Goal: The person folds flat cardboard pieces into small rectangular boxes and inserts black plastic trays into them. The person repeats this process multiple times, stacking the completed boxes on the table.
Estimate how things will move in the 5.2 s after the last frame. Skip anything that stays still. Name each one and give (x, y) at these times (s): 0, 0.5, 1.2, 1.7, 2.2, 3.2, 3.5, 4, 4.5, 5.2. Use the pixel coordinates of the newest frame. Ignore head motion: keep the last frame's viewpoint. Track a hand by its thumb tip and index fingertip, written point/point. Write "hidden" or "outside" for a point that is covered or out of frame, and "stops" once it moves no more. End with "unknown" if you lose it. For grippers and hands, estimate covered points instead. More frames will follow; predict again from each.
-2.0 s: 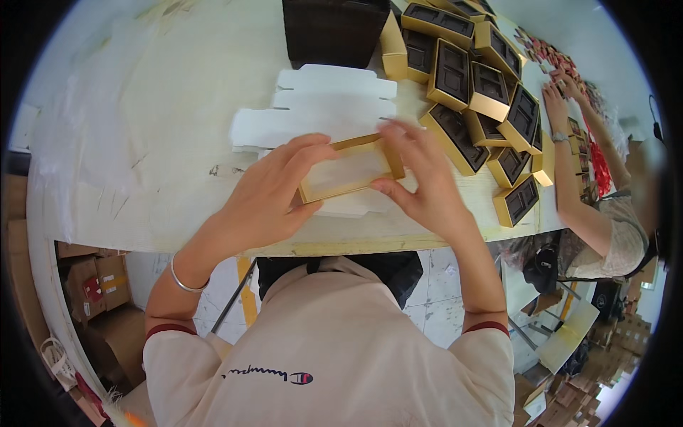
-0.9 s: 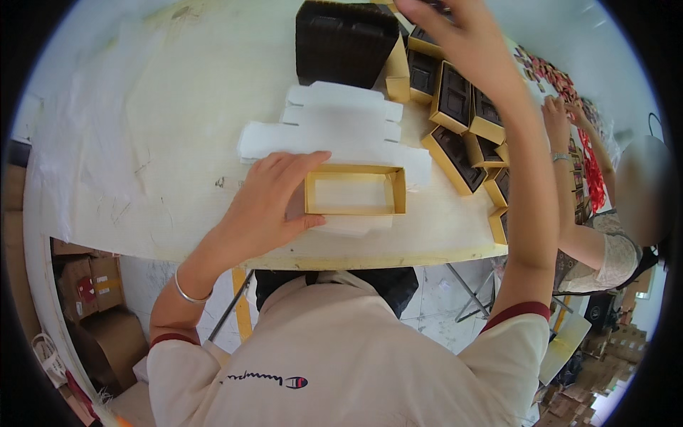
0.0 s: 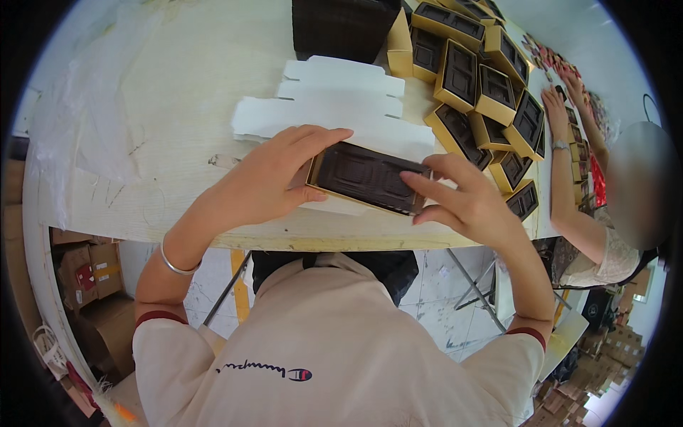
gold cardboard box: (366, 181) (359, 175) (347, 165) (347, 163) (508, 20) hidden hidden hidden hidden hidden
black plastic tray: (370, 176) (361, 172) (346, 162) (347, 158) (526, 21) hidden hidden hidden hidden hidden
gold and white folding cardboard box: (336, 109) (336, 109) (336, 109) (336, 109) (336, 109) (329, 137) (329, 133) (338, 99) (329, 177) (333, 137)
left hand: (315, 198)/(345, 140) (335, 217)/(363, 141) (359, 226)/(371, 144) (331, 178)/(326, 90) (303, 209)/(311, 136) (304, 158)/(309, 143) (313, 167)/(310, 155) (333, 175)/(315, 134) (322, 152)/(325, 131) (322, 186)/(331, 162)
right hand: (416, 227)/(408, 173) (416, 202)/(392, 176) (361, 250)/(372, 178) (355, 227)/(385, 167) (517, 46)/(532, 16) (364, 173)/(361, 157) (365, 174)/(366, 166) (352, 150)/(364, 143) (388, 214)/(380, 192) (372, 187)/(366, 167)

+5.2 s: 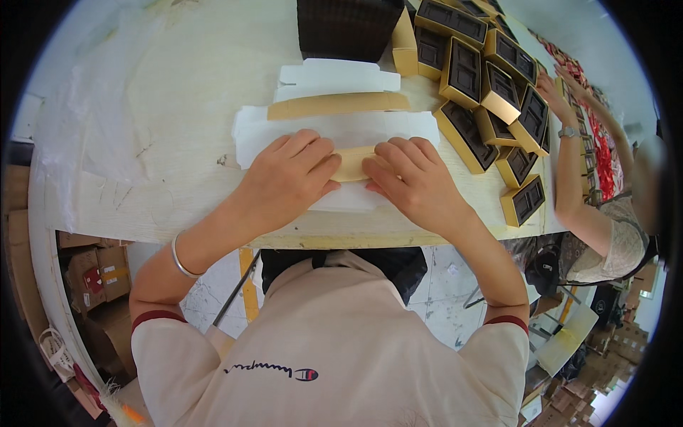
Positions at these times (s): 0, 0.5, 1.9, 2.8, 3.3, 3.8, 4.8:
left hand: (329, 184)/(338, 161) (329, 156)/(334, 137) (348, 192)/(348, 175) (335, 167)/(333, 147) (326, 184)/(326, 178) (310, 187)/(321, 144) (334, 189)/(325, 183)
right hand: (379, 184)/(373, 164) (361, 150)/(357, 140) (363, 188)/(359, 177) (352, 175)/(353, 158) (350, 192)/(338, 180) (359, 203)/(346, 176) (349, 188)/(352, 174)

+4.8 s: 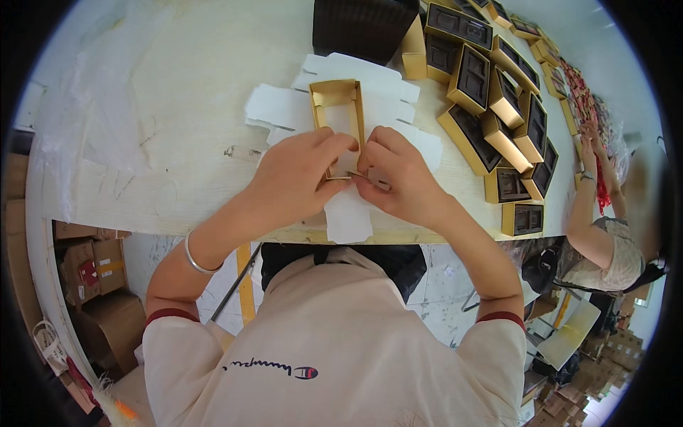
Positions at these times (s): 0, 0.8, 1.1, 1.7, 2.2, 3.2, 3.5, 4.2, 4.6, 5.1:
gold and white folding cardboard box: (339, 130) (341, 128) (342, 130) (348, 133) (348, 138) (341, 130) (344, 134) (344, 144) (361, 148) (358, 154)
black plastic tray: hidden hidden hidden outside outside outside outside (405, 153) (373, 145) (360, 148)
left hand: (344, 185)/(335, 178) (336, 168)/(340, 151) (341, 181)/(334, 172) (344, 184)/(338, 177) (352, 198)/(327, 180) (312, 172)/(303, 109) (313, 168)/(306, 111) (318, 178)/(338, 102) (319, 170)/(342, 110) (311, 169)/(346, 115)
right hand: (359, 184)/(363, 170) (355, 165)/(363, 151) (357, 190)/(352, 174) (366, 97)/(360, 86) (353, 99)/(359, 103) (404, 22)/(405, 14) (396, 14)/(410, 17) (431, 125)/(441, 138) (412, 192)/(405, 135) (405, 189)/(389, 148)

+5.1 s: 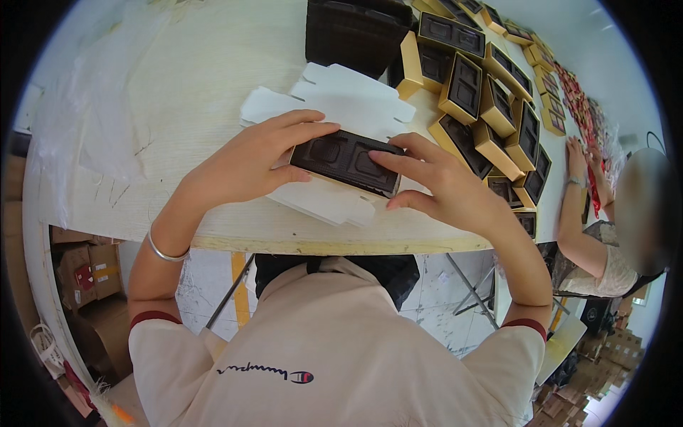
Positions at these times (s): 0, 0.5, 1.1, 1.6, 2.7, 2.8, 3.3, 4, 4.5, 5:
gold and white folding cardboard box: (346, 167) (345, 166) (332, 164) (338, 165) hidden hidden hidden hidden hidden hidden
gold and white folding cardboard box: (339, 107) (339, 107) (339, 107) (339, 107) (332, 139) (332, 138) (337, 136) (334, 123) (327, 150) (342, 151)
left hand: (300, 181)/(334, 128) (335, 197)/(348, 124) (323, 194)/(346, 127) (332, 196)/(343, 133) (301, 223)/(310, 172) (303, 218)/(308, 174) (312, 161)/(307, 155) (311, 135)/(307, 136) (308, 168)/(279, 77) (311, 153)/(349, 105)
right hand: (392, 201)/(377, 161) (403, 182)/(379, 163) (379, 228)/(360, 169) (351, 217)/(353, 168) (361, 230)/(365, 189) (359, 222)/(364, 189) (362, 160)/(367, 152) (354, 141)/(360, 143) (312, 243)/(316, 202) (383, 193)/(382, 190)

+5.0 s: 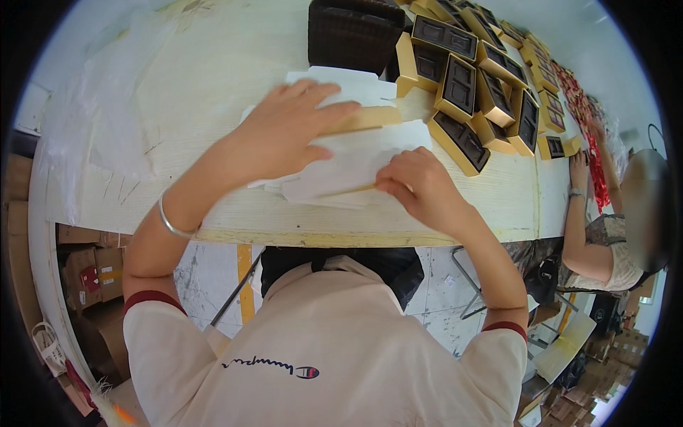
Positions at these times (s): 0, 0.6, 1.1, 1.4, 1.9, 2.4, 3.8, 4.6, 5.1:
gold and white folding cardboard box: (347, 149) (343, 150) (346, 143) (344, 137) (333, 150) (334, 152) (334, 132) (344, 123) (342, 158)
left hand: (317, 149)/(352, 103) (321, 193)/(331, 169) (328, 180)/(329, 170) (316, 96)/(311, 79) (296, 134)/(308, 112) (319, 198)/(327, 174) (334, 177)/(327, 164) (320, 192)/(346, 155) (323, 208)/(330, 181)
right hand: (386, 187)/(385, 183) (372, 180)/(369, 161) (369, 184)/(369, 175) (368, 163)/(368, 161) (380, 192)/(373, 173) (344, 199)/(348, 184) (349, 187)/(346, 171) (371, 176)/(378, 172) (375, 202)/(371, 192)

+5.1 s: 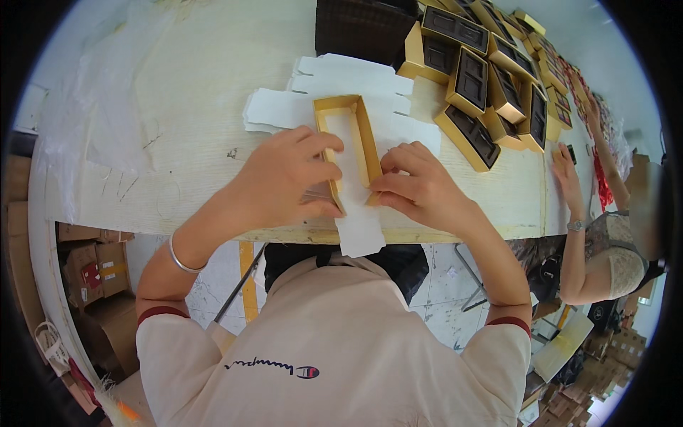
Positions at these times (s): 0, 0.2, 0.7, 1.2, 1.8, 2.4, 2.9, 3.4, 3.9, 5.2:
gold and white folding cardboard box: (349, 153) (343, 144) (340, 145) (339, 138) (330, 160) (344, 149) (348, 156) (368, 159) (358, 168) (361, 167)
black plastic tray: outside outside outside outside outside outside (406, 162) (387, 157) (361, 162) (365, 162)
left hand: (330, 205)/(337, 177) (344, 197)/(347, 186) (339, 198)/(342, 193) (346, 186)/(338, 171) (294, 161)/(327, 95) (310, 185)/(316, 118) (325, 188)/(334, 125) (327, 184)/(342, 120) (326, 189)/(352, 123) (336, 180)/(369, 137)
right hand: (383, 198)/(379, 188) (363, 194)/(370, 186) (375, 226)/(364, 205) (360, 192)/(352, 177) (404, 175)/(375, 175) (399, 16)/(409, 12) (432, 135)/(433, 155) (420, 198)/(404, 156) (411, 194)/(392, 168) (390, 204)/(390, 166)

